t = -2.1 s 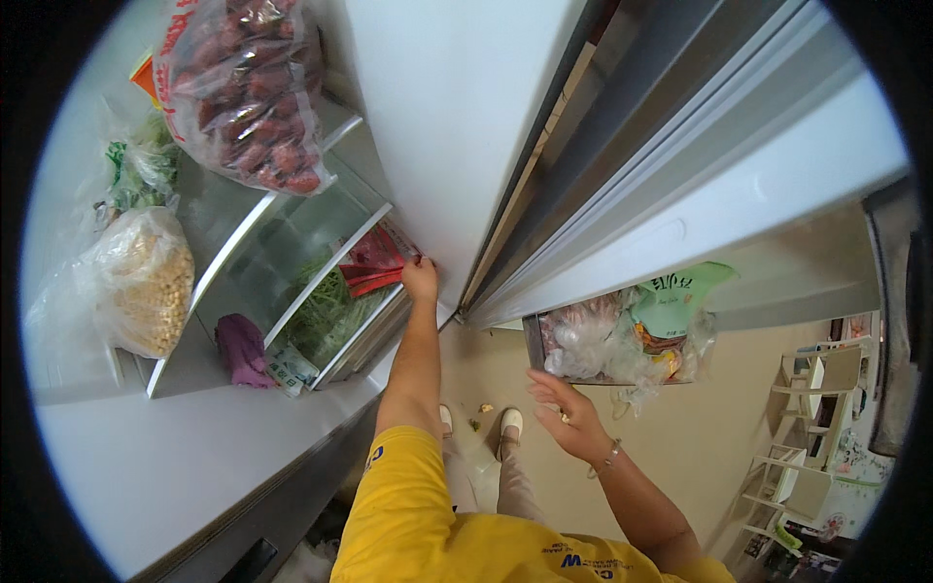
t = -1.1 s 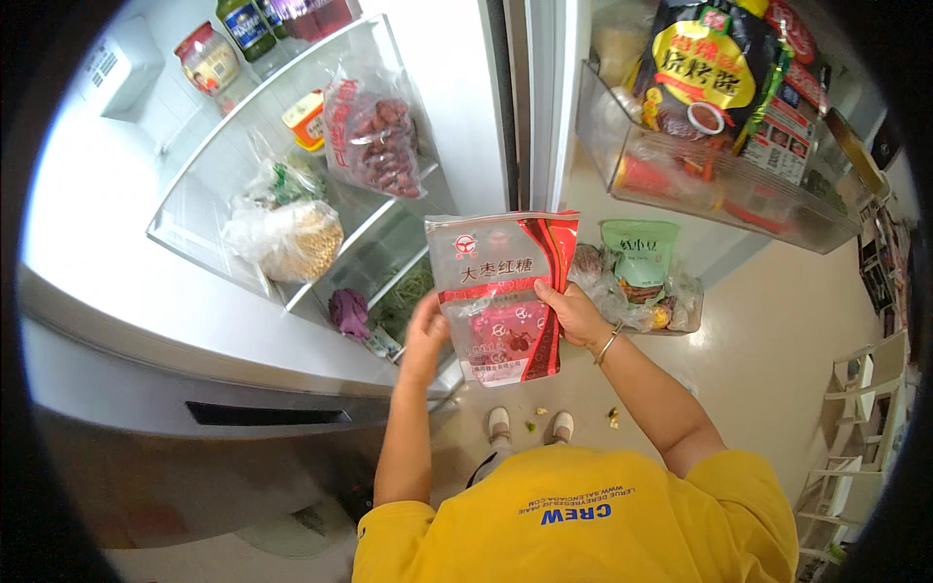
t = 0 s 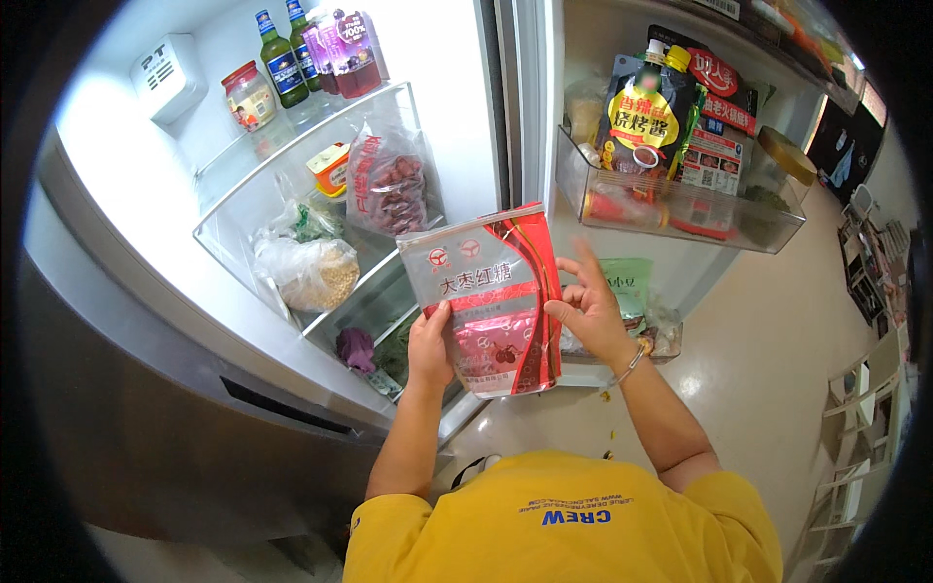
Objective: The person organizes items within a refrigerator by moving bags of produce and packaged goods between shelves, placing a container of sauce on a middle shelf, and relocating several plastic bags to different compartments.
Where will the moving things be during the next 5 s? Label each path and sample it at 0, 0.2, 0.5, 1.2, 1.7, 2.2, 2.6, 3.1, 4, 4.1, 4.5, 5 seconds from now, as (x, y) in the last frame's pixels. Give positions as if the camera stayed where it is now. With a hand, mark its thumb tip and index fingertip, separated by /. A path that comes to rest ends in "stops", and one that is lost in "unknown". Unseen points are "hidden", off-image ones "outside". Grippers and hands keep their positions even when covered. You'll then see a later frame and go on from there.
red and clear brown sugar pouch: (484, 302) (490, 312) (497, 322) (499, 287) (493, 290) (510, 313) (532, 318) (539, 313) (598, 267) (601, 265) (534, 306) (529, 373)
left hand: (438, 301)/(456, 294) (433, 303)/(455, 296) (437, 304)/(453, 305) (444, 296)/(445, 286) (418, 298)/(403, 276) (446, 313)/(445, 308) (465, 317)/(468, 288) (503, 322)/(483, 289) (562, 316)/(511, 220) unknown
right hand: (549, 304)/(554, 254) (539, 332)/(530, 271) (546, 330)/(537, 294) (537, 301)/(529, 241) (555, 294)/(546, 243) (581, 278)/(576, 263) (596, 258)/(590, 261) (570, 359)/(590, 277) (627, 321)/(659, 249) (635, 337)/(667, 246) (558, 385)/(602, 289) (558, 398)/(561, 382)

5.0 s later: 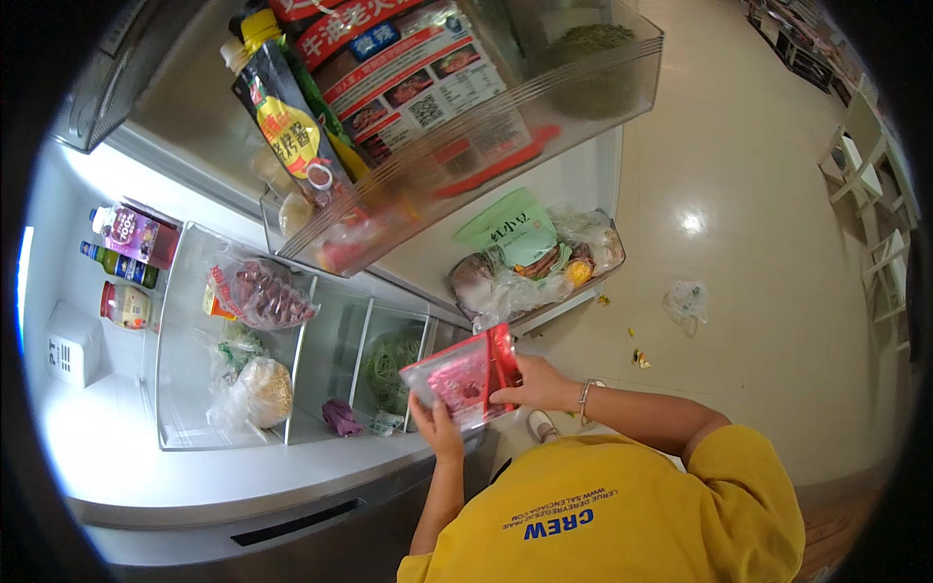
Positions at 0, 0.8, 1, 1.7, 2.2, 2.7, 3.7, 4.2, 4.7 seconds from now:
red and clear brown sugar pouch: (464, 379) (493, 288) (501, 282) (543, 282) (608, 234) (739, 139) outside outside outside
red and black hot pot base packet: (408, 73) (408, 73) (408, 73) (408, 73) (408, 73) (408, 73) (407, 78) (416, 99) (402, 96)
left hand: (437, 401)/(417, 384) (491, 322)/(443, 288) (499, 329)/(450, 288) (541, 331)/(479, 282) (570, 296)/(487, 219) outside outside outside outside
right hand: (496, 396)/(497, 372) (528, 312)/(525, 290) (533, 314)/(528, 285) (579, 313)/(572, 277) (651, 288)/(642, 235) (743, 217)/(743, 180) (750, 33)/outside outside outside

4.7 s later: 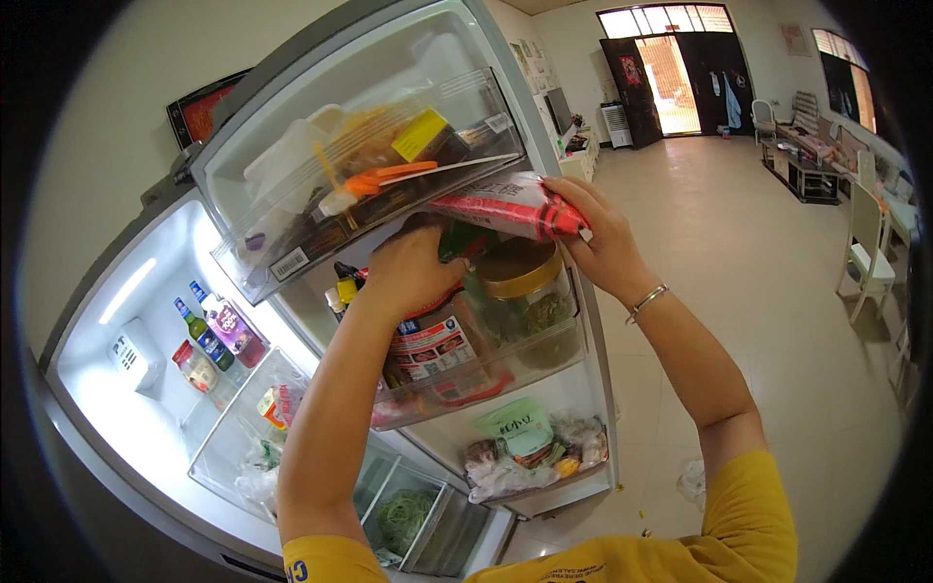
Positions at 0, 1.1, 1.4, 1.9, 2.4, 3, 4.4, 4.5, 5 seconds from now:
red and clear brown sugar pouch: (510, 207) (459, 213) (474, 204) (468, 211) hidden hidden hidden hidden hidden
clear plastic bag of soybeans: (258, 485) (258, 485) (258, 485) (258, 485) (258, 485) (275, 483) (347, 501) (383, 507) (420, 513)
red and black hot pot base packet: (426, 332) (423, 333) (431, 330) (425, 288) (428, 302) stops
left hand: (458, 261)/(439, 228) (439, 289)/(419, 257) (448, 284)/(427, 245) (460, 318)/(446, 272) (432, 435)/(416, 406) (299, 478)/(272, 503) (375, 507)/(366, 490) (428, 520)/(410, 496) (406, 514)/(404, 500)
right hand: (569, 227)/(553, 180) (488, 235)/(507, 209) (490, 231)/(491, 215) (512, 253)/(502, 230) (472, 377)/(452, 350) (477, 457)/(462, 450) (398, 544)/(370, 494) (422, 537)/(395, 507) (457, 535)/(445, 528)

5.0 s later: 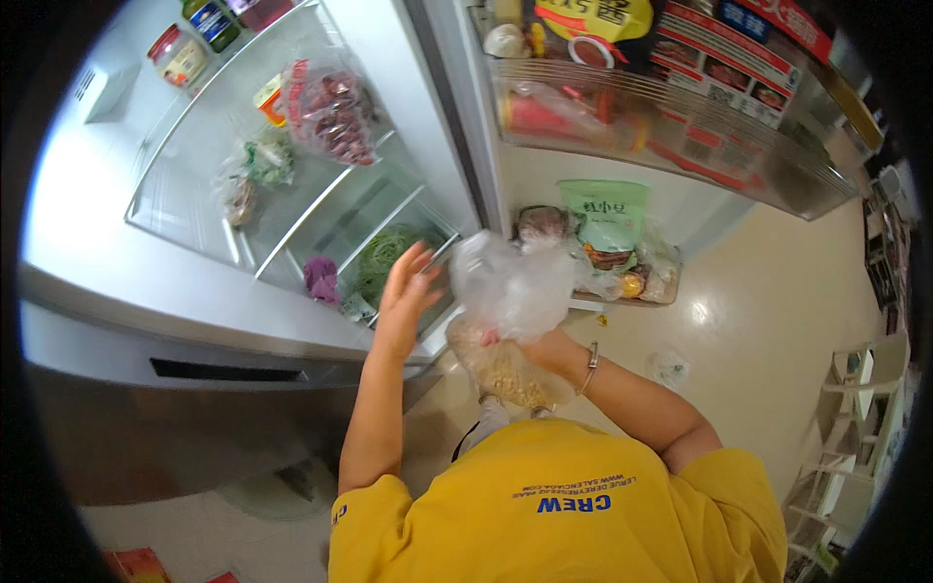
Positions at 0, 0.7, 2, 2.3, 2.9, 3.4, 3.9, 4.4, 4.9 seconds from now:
clear plastic bag of soybeans: (507, 335) (524, 328) (520, 338) (503, 329) (490, 332) (469, 294) (420, 288) (284, 138) (131, 124)
left hand: (432, 290)/(427, 263) (452, 345)/(465, 309) (481, 343)/(510, 317) (488, 340)/(469, 304) (487, 326)/(485, 301) (498, 328)/(466, 292) (415, 300)/(401, 293) (266, 167)/(247, 167) (106, 124)/(112, 131)
right hand: (498, 347)/(481, 328) (540, 300)/(528, 300) (547, 313)/(545, 278) (536, 313)/(532, 292) (514, 327)/(515, 319) (466, 320)/(470, 311) (433, 285)/(428, 250) (436, 195)/(402, 204) (436, 238)/(414, 256)

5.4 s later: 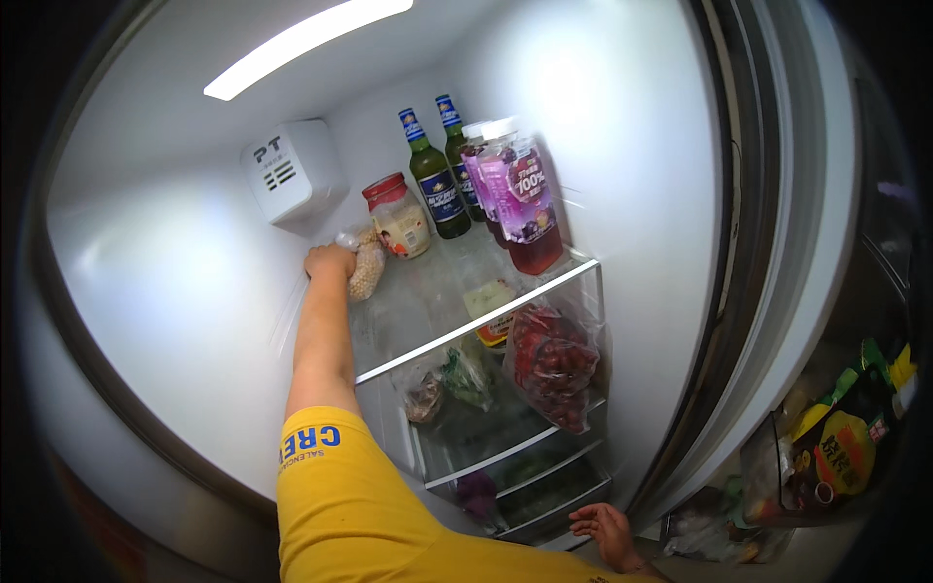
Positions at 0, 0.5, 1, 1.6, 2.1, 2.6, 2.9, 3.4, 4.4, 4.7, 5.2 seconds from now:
clear plastic bag of soybeans: (363, 264) (363, 265) (340, 270) (340, 270) hidden hidden hidden hidden hidden hidden hidden
purple cloth: (475, 493) (475, 493) (475, 493) (475, 493) (477, 488) (545, 552) (526, 541) (533, 551) outside outside outside
white and green powder packet: (490, 523) (490, 523) (490, 523) (490, 523) (490, 523) (490, 523) (487, 516) (512, 528) outside outside outside
refrigerator door with shelves: (816, 474) (816, 474) (816, 474) (801, 428) (816, 395) (826, 393) (842, 384) (847, 381) (788, 479) (791, 469) (824, 503)
left hand: (345, 254)/(336, 251) (340, 249)/(340, 240) (375, 284)/(375, 256) (505, 580)/(492, 560) (494, 514)/(477, 489) (540, 541)/(538, 536) (501, 527)/(496, 529) (510, 543)/(518, 543) outside outside outside
right hand: (605, 505)/(584, 511) (621, 506)/(601, 512) (666, 482)/(647, 435) unknown

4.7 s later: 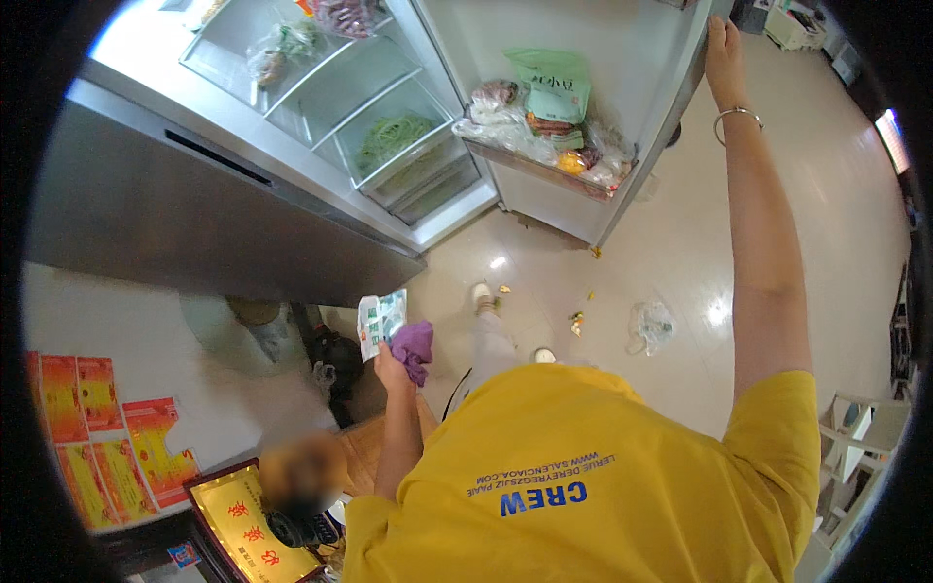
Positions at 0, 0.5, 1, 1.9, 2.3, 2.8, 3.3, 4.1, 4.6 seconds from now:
purple cloth: (413, 348) (419, 368) (423, 401) (399, 388) (414, 409) (423, 477) (394, 517) (404, 523) (393, 507)
white and green powder packet: (382, 321) (385, 336) (391, 346) (354, 352) (372, 369) (364, 449) (332, 500) (285, 490) (285, 490)
refrigerator door with shelves: (583, 36) (607, 27) (515, 17) (599, 22) (512, 29) (512, 29) (512, 29) hidden hidden
left hand: (378, 342)/(395, 339) (383, 360)/(398, 357) (385, 369)/(405, 367) (357, 380)/(375, 374) (373, 393)/(392, 388) (395, 456)/(398, 450) (373, 512)/(374, 509) (402, 527)/(404, 525) (395, 516)/(393, 513)
right hand: (713, 23)/(711, 22) (730, 59)/(735, 50) (583, 97)/(641, 59) (738, 84)/(751, 75) (464, 266)/(438, 233) (382, 426)/(379, 419) (323, 472)/(327, 469) (291, 457)/(292, 460) (326, 483)/(284, 479)

